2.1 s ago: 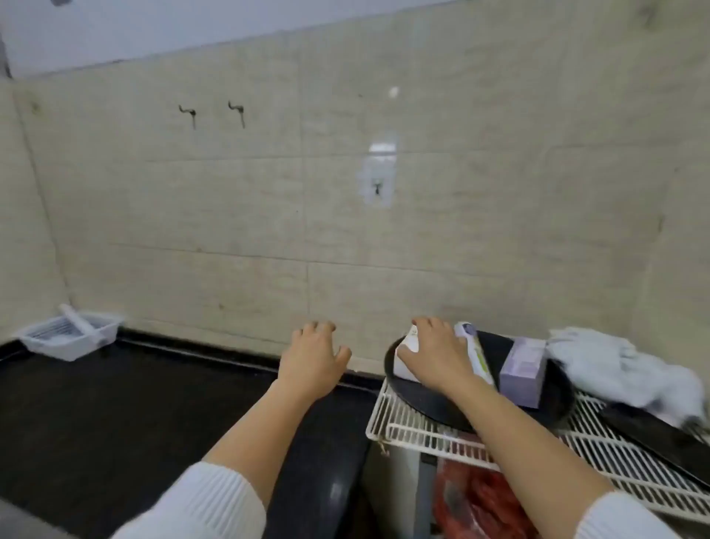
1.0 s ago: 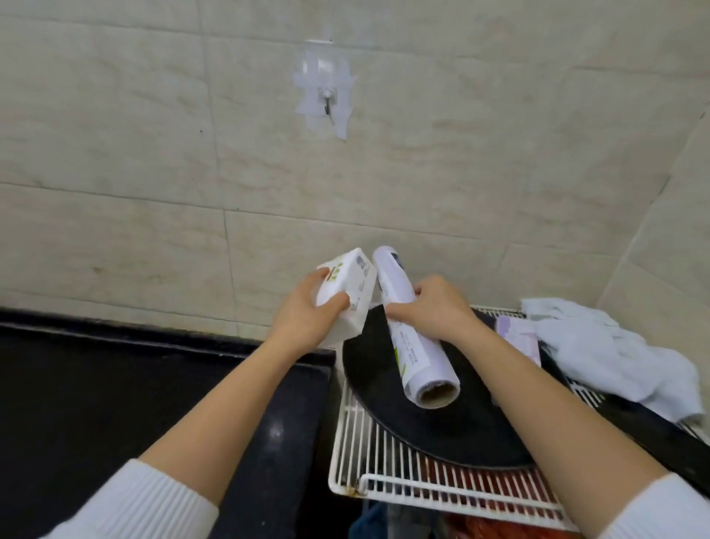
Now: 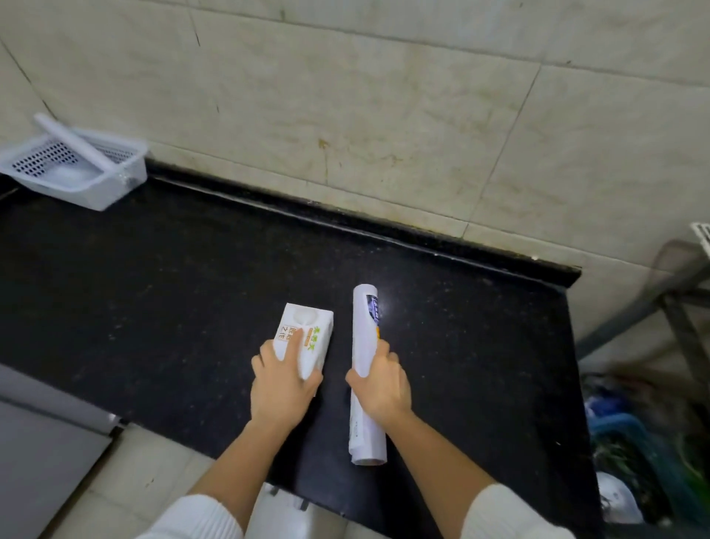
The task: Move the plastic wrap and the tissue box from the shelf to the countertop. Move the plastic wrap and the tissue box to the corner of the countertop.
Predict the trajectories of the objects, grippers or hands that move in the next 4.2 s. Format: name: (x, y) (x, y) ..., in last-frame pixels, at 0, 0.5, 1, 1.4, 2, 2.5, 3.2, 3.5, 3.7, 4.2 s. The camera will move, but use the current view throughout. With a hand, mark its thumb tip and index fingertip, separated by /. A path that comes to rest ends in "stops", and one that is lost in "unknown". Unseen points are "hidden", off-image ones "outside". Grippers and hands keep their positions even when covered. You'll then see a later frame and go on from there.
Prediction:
full white tissue pack: (304, 342) (302, 342) (302, 342) (302, 342) (302, 342) (302, 342) (302, 342) (302, 342) (301, 346) (131, 312)
thick plastic wrap roll: (367, 374) (368, 361) (368, 361) (368, 361) (368, 361) (368, 361) (368, 361) (368, 361) (360, 375) (209, 316)
printed paper sleeve of the plastic wrap: (367, 374) (368, 361) (368, 361) (368, 361) (368, 361) (368, 361) (368, 361) (368, 361) (360, 375) (209, 316)
purple cardboard box: outside outside outside outside outside (554, 290) (430, 372) stops
left hand: (317, 365)/(294, 328) (378, 304)/(361, 281) outside outside outside (461, 328)/(454, 299) (279, 424)/(261, 398) (297, 368)/(275, 336) (319, 374)/(283, 331) (133, 331)/(101, 292)
right hand: (352, 370)/(377, 349) (418, 318)/(447, 297) outside outside outside (575, 316)/(594, 293) (411, 397)/(436, 367) (349, 365)/(381, 339) (340, 379)/(374, 358) (193, 313)/(224, 303)

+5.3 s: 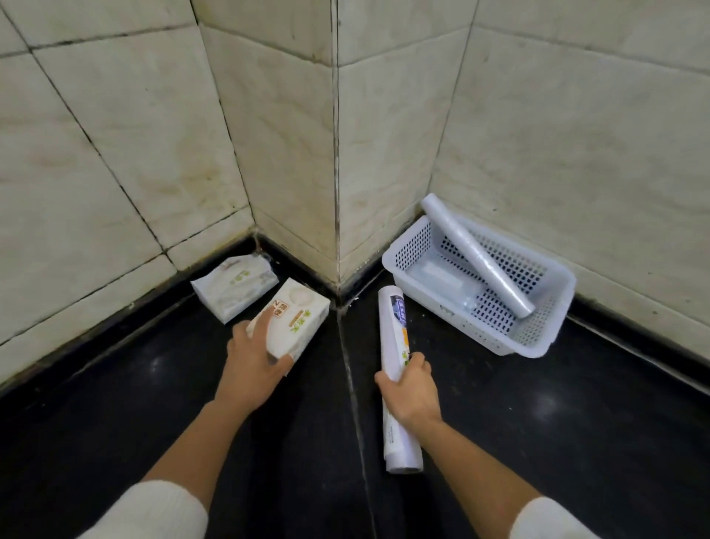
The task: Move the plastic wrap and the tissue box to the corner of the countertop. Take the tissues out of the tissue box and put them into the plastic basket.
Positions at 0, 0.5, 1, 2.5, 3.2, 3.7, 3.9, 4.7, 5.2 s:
full white tissue pack: (290, 321) (275, 309) hidden (272, 314) stops
purple cardboard box: outside outside outside outside (500, 452) (459, 380) (451, 361) stops
left hand: (290, 355)/(267, 307) (298, 342)/(281, 306) outside/(652, 525) outside (469, 466)/(479, 465) (489, 418)/(459, 362) (468, 408)/(450, 344) (443, 405)/(446, 339) (449, 408)/(456, 340)
right hand: (379, 372)/(405, 363) (383, 378)/(415, 359) outside outside (509, 516)/(530, 496) (502, 434)/(482, 397) (531, 334)/(515, 330) (534, 331)/(530, 333) (531, 348)/(529, 362)

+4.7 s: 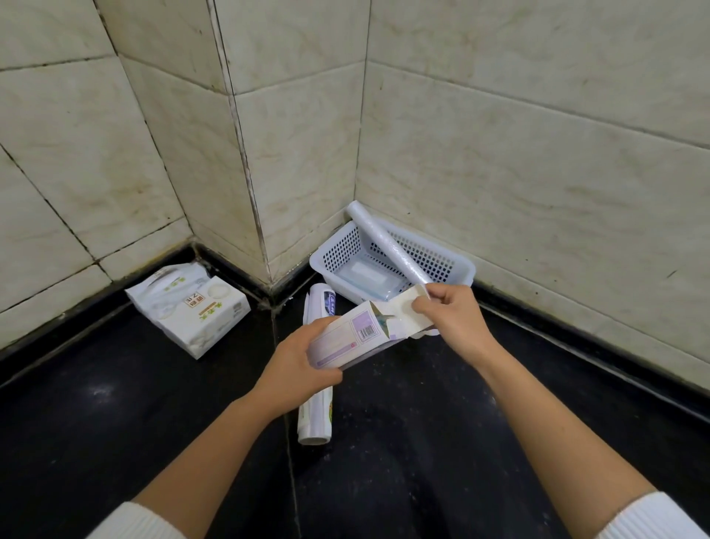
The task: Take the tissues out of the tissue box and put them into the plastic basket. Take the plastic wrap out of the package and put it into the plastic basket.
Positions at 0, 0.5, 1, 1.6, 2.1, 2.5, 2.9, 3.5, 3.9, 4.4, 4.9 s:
purple cardboard box: (357, 337) (361, 341) (356, 336) (360, 348) (344, 331) (361, 322) (417, 385) (429, 411) stops
folded stack of clear plastic bags: hidden hidden (388, 322) (400, 341) (412, 347) (430, 354) (478, 311) (444, 296) (396, 288) (396, 306) (397, 304)
left hand: (340, 373)/(345, 318) (345, 375)/(351, 318) (342, 374)/(346, 320) (341, 381)/(357, 326) (324, 350)/(340, 299) (334, 339)/(355, 292) (380, 394)/(411, 351) (420, 388)/(432, 357) (374, 305)/(361, 282) (367, 306)/(362, 275) (290, 367)/(292, 359)
right hand: (410, 305)/(411, 309) (408, 320)/(408, 331) (402, 337)/(392, 302) (389, 357)/(386, 340) (441, 348)/(424, 354) (436, 355)/(462, 355) (492, 321)/(486, 330) (455, 304)/(450, 300) (413, 293)/(412, 290) (407, 298)/(413, 299) (328, 334)/(323, 331)

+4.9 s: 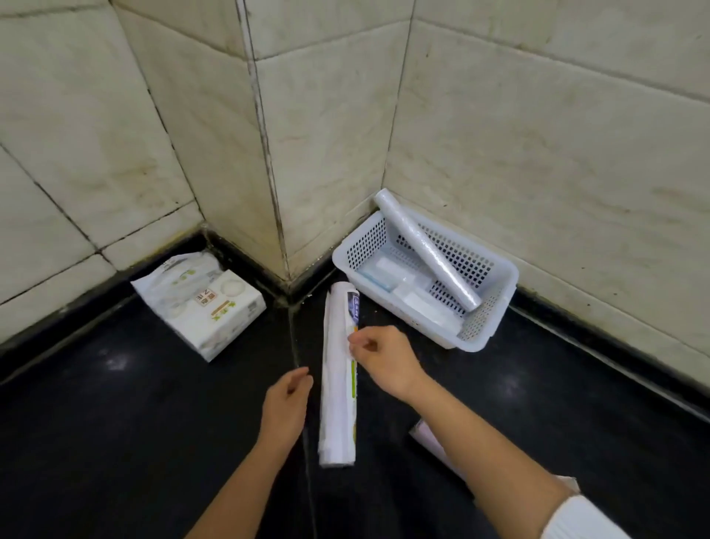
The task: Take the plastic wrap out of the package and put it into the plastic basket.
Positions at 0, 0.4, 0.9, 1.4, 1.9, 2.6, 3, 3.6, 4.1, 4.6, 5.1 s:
full white tissue pack: (219, 315) (219, 315) (219, 315) (219, 315) (219, 315) (219, 315) (219, 314) (214, 301) (195, 282) (194, 277) (194, 277)
thick plastic wrap roll: (339, 373) (347, 374) (351, 376) (422, 297) (417, 257) (421, 265) (421, 265) (421, 265) (421, 265) (421, 265) (410, 251)
printed paper sleeve of the plastic wrap: (339, 373) (350, 373) (322, 389) (331, 382) (340, 361) stops
opened, crumpled white tissue pack: (175, 280) (175, 280) (175, 280) (175, 280) (175, 280) (175, 280) (175, 280) (170, 254) (179, 248) stops
left hand: (310, 379)/(311, 368) (340, 408)/(337, 399) (301, 415)/(291, 422) (341, 328)/(337, 332) (390, 288)/(367, 264) (292, 266)/(288, 248) (168, 314)/(159, 298) (150, 268)/(147, 267) (155, 263)/(152, 261) (198, 272)/(196, 253) (382, 284)/(377, 269)
right hand: (354, 347)/(348, 341) (351, 374)/(354, 382) (331, 380)/(353, 378) (425, 308)/(433, 311) (422, 279)/(434, 263) (340, 258)/(346, 247) (231, 329)/(232, 292) (215, 313)/(218, 280) (193, 277)/(210, 271) (248, 291)/(257, 283) (421, 268)/(432, 252)

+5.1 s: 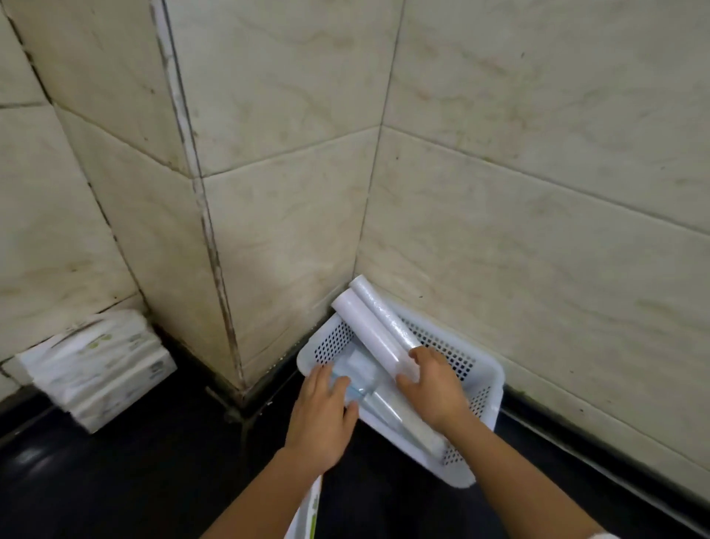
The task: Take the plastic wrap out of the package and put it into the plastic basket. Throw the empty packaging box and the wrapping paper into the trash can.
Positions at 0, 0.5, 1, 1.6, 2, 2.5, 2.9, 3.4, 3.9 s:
thick plastic wrap roll: (385, 347) (388, 346) (419, 312) (392, 324) (397, 326) (405, 331) (405, 331) (405, 331) hidden
printed paper sleeve of the plastic wrap: (306, 511) (306, 511) (306, 511) (306, 511) (306, 511) (306, 511) (308, 535) outside hidden
thin plastic wrap roll: (390, 319) (390, 319) (400, 353) (393, 355) (392, 352) (390, 349) (390, 349) (390, 349) hidden
left hand: (354, 395)/(348, 374) (363, 386)/(354, 358) (383, 353)/(388, 329) (371, 360)/(373, 339) (382, 363)/(383, 339) outside/(292, 532) outside unknown
right hand: (399, 372)/(409, 350) (390, 371)/(401, 355) (416, 321)/(425, 315) (414, 343)/(419, 343) (423, 361)/(429, 342) outside outside outside unknown

